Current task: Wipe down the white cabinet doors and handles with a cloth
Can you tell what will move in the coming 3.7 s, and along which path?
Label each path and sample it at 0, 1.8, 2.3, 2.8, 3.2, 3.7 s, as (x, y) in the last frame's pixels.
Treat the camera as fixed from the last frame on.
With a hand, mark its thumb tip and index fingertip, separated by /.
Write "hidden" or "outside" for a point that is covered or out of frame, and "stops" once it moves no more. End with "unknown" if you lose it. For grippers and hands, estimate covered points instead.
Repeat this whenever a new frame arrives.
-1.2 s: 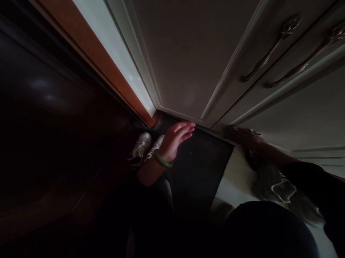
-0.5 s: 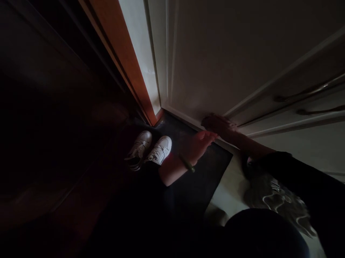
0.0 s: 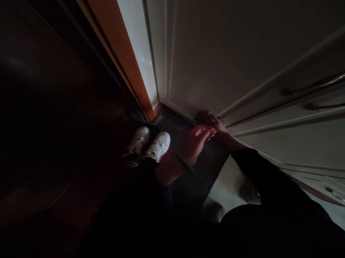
light grey cleaning cloth: (206, 118) hidden (164, 102) (203, 125) (204, 145) (220, 138)
left hand: (213, 128)/(212, 130) (219, 134)/(217, 135) (191, 116)/(192, 117) (190, 121)/(190, 121) (201, 125)/(199, 122) (209, 140)/(206, 137)

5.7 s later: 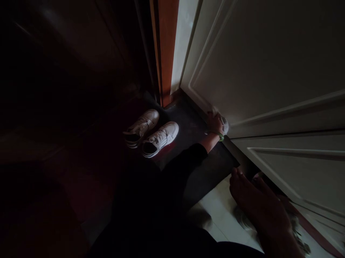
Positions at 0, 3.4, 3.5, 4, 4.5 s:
light grey cleaning cloth: hidden (307, 157) (327, 158) hidden hidden
right hand: (242, 189)/(224, 182) (269, 181)/(273, 180) (268, 186)/(272, 186) unknown

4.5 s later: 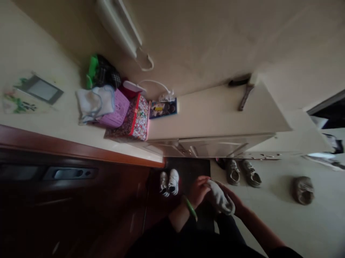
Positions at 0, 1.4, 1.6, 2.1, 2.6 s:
light grey cleaning cloth: (220, 198) (269, 177) (255, 168) (227, 144) (218, 134)
left hand: (210, 188)/(212, 185) (225, 153)/(241, 152) (218, 161)/(227, 151) (229, 153)/(220, 146) (218, 128)/(211, 129)
right hand: (219, 184)/(218, 189) (296, 171)/(279, 177) (290, 178)/(279, 173) (261, 128)/(255, 122) (246, 101)/(238, 105)

